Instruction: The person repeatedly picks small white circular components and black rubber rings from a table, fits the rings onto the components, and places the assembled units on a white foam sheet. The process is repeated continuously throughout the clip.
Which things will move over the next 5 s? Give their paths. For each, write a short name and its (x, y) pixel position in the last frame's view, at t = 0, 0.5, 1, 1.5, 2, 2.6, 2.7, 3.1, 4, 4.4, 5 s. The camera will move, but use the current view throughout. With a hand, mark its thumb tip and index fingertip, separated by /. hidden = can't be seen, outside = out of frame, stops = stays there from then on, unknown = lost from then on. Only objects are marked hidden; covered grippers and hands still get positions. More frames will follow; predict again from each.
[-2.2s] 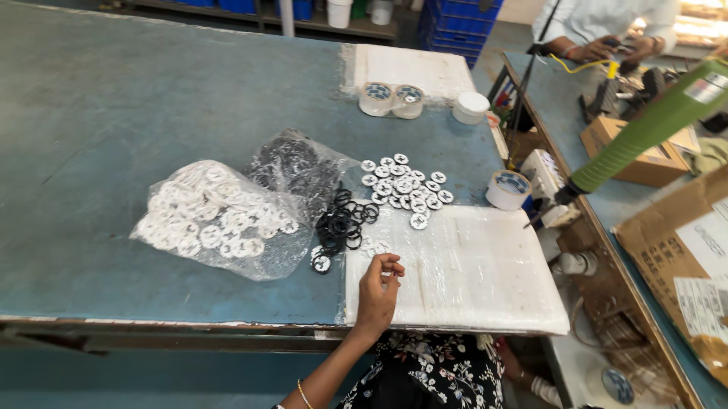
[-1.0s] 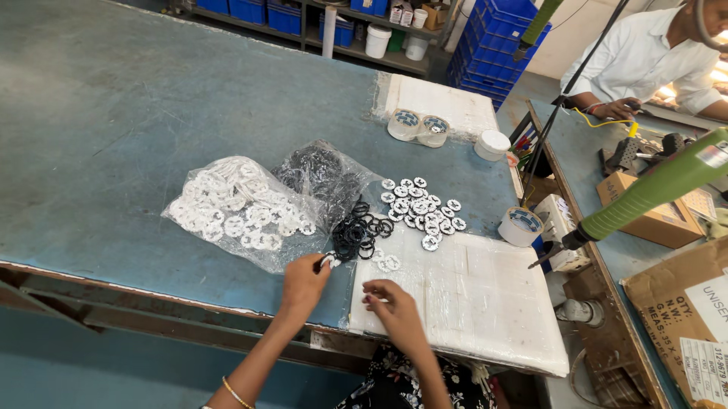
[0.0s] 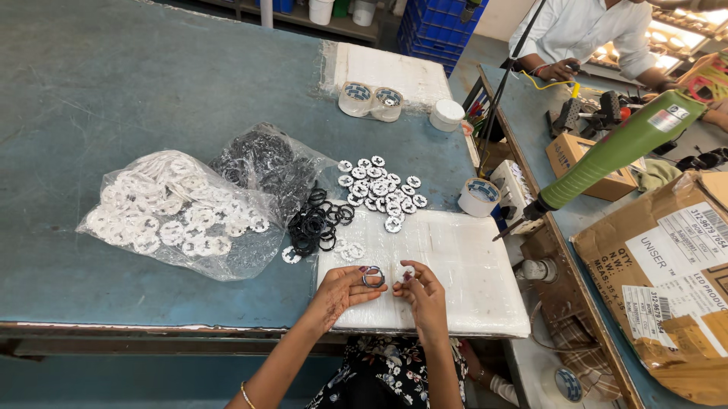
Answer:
white plastic disc: (407, 273) (402, 277) (401, 276) (377, 277) (376, 277) (379, 276) (380, 275) (384, 275) (381, 277) stops
left hand: (359, 269)/(373, 274) (363, 273)/(374, 274) (365, 273)/(376, 274) (364, 275)/(375, 273) (368, 278)/(376, 272) (366, 276)/(376, 271) (366, 275)/(376, 270) (364, 272)/(376, 271) (368, 275)/(374, 271) (372, 279)/(377, 270) (371, 280)/(378, 271)
right hand: (409, 277)/(403, 261) (408, 277)/(406, 267) (404, 279)/(404, 267) (387, 274)/(389, 279) (386, 275)/(386, 278) (389, 276)/(390, 282) (389, 277)/(389, 280) (396, 274)/(390, 278) (392, 276)/(389, 280) (391, 278)/(389, 278) (388, 282)/(387, 276)

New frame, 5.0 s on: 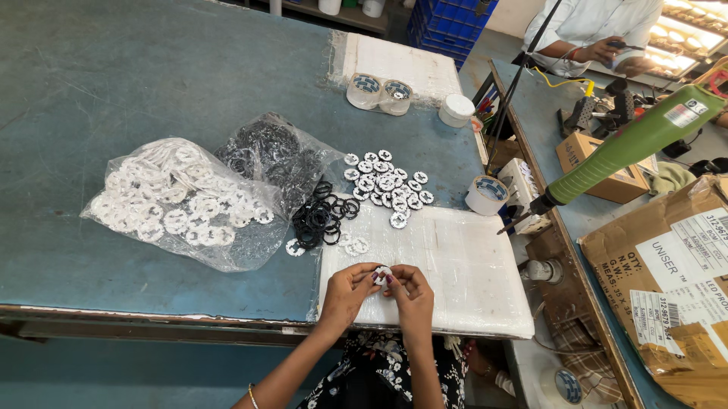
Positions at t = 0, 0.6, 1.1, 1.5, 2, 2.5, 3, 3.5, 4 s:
white plastic disc: (382, 275) (381, 277) (381, 277) (382, 277) (368, 280) (360, 282) (353, 278) stops
black rubber ring: (382, 275) (381, 277) (381, 277) (382, 277) (368, 280) (360, 282) (353, 278) stops
left hand: (374, 275)/(381, 266) (371, 273)/(380, 268) (370, 272)/(381, 269) (372, 274)/(383, 269) (363, 279)/(369, 274) (351, 279)/(355, 276) (350, 276)/(351, 271) stops
right hand: (391, 278)/(389, 271) (389, 279)/(389, 272) (389, 279)/(390, 274) (390, 278)/(392, 274) (377, 279)/(378, 272) (370, 282)/(372, 281) (359, 280)/(361, 278) (361, 278)/(361, 273) (361, 278)/(360, 271)

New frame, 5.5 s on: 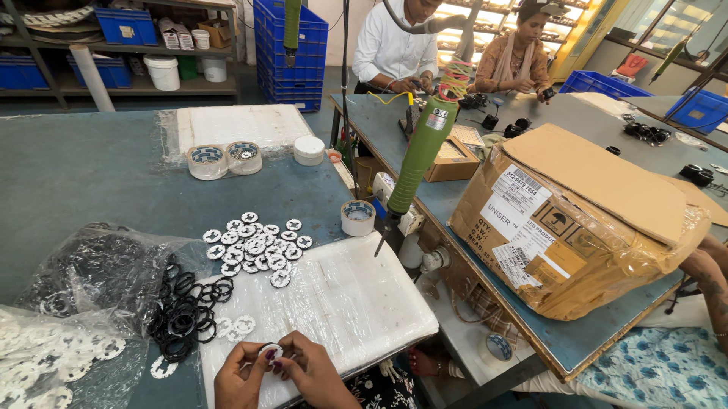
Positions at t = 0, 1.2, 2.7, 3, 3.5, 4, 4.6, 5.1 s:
white plastic disc: (271, 353) (295, 256) hidden hidden hidden hidden hidden hidden
black rubber ring: (271, 353) (295, 256) hidden hidden hidden hidden hidden hidden
white plastic disc: (235, 333) (235, 333) (282, 316) (287, 336) (285, 336) (286, 342) (269, 359) (274, 361)
black rubber ring: hidden hidden (225, 345) (257, 331) (260, 346) (259, 343) (275, 356) (280, 365)
black rubber ring: hidden hidden (226, 352) (254, 336) (260, 349) stops
left hand: (271, 350)/(271, 347) (309, 355)/(312, 351) (204, 349)/(232, 342) (263, 339)/(255, 328) (266, 361)/(257, 332) (254, 354)/(266, 337) (260, 366)/(285, 348) (261, 372)/(291, 358)
right hand: (280, 361)/(280, 356) (295, 252)/(293, 240) (307, 307)/(299, 304) (312, 327)/(304, 324) (305, 329)/(297, 324) (304, 336)/(299, 325) (302, 350)/(301, 337) (305, 352)/(305, 338)

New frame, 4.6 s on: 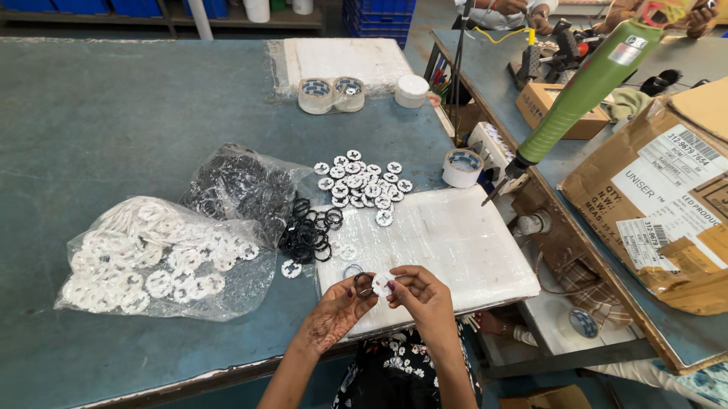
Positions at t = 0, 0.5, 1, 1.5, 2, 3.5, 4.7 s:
white plastic disc: (383, 284) (389, 286) (405, 283) (378, 292) (376, 296) (376, 292) (379, 281)
black rubber ring: (365, 284) (369, 293) (371, 292) (375, 291) (376, 295) (376, 292) (380, 281)
left hand: (354, 289)/(373, 279) (355, 294)/(377, 289) (358, 293)/(382, 287) (364, 295)/(381, 281) (365, 299)/(382, 286) (367, 299)/(376, 285) (368, 279)/(377, 278)
right hand: (392, 284)/(391, 272) (395, 286)/(395, 274) (407, 280)/(407, 272) (387, 289)/(389, 286) (383, 291)/(383, 286) (376, 290)/(373, 276) (384, 280)/(388, 270)

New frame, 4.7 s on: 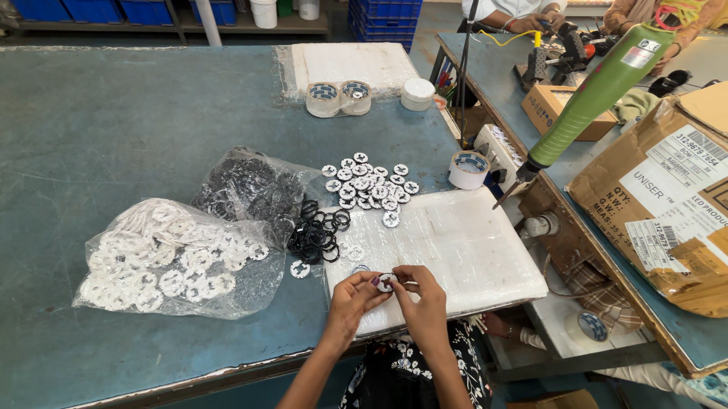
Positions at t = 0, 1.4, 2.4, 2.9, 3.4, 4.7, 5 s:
white plastic disc: (387, 282) (379, 280) (384, 288) (387, 289) (387, 287) (360, 217) (360, 217)
black rubber ring: (387, 282) (380, 278) (384, 287) (387, 287) (387, 287) (360, 217) (360, 217)
left hand: (375, 280)/(384, 279) (365, 277)/(367, 278) (382, 288)/(382, 285) (384, 289)/(385, 284) (386, 289)/(383, 287) (395, 303)/(397, 319) (372, 284)/(361, 268)
right hand: (392, 281)/(396, 270) (382, 281)/(389, 270) (387, 288)/(392, 282) (394, 290)/(393, 284) (394, 288)/(394, 284) (358, 245)/(365, 227) (352, 255)/(363, 239)

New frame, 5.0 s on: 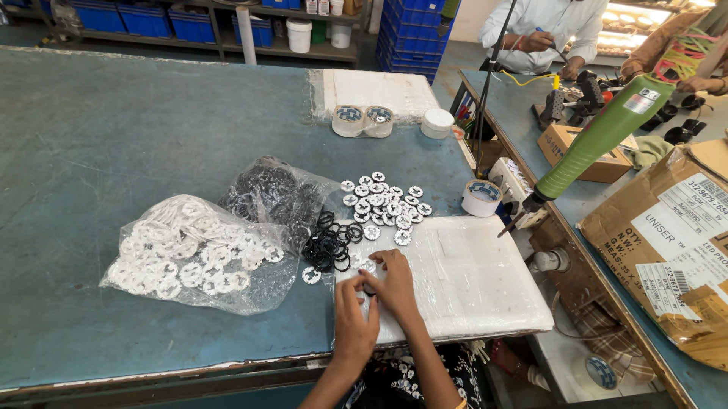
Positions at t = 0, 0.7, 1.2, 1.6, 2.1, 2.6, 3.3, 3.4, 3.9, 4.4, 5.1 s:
white plastic disc: (367, 266) (403, 289) (398, 289) (399, 289) (399, 291) (398, 288) (380, 294) (379, 294) stops
right hand: (360, 269)/(371, 254) (399, 289)/(402, 283) (399, 305)/(405, 280) (395, 305)/(405, 278) (397, 303)/(403, 281) (395, 302)/(401, 279) (377, 307)/(388, 287) (377, 307)/(388, 288) (374, 308)/(388, 291) (372, 309)/(388, 293) (381, 302)/(385, 298)

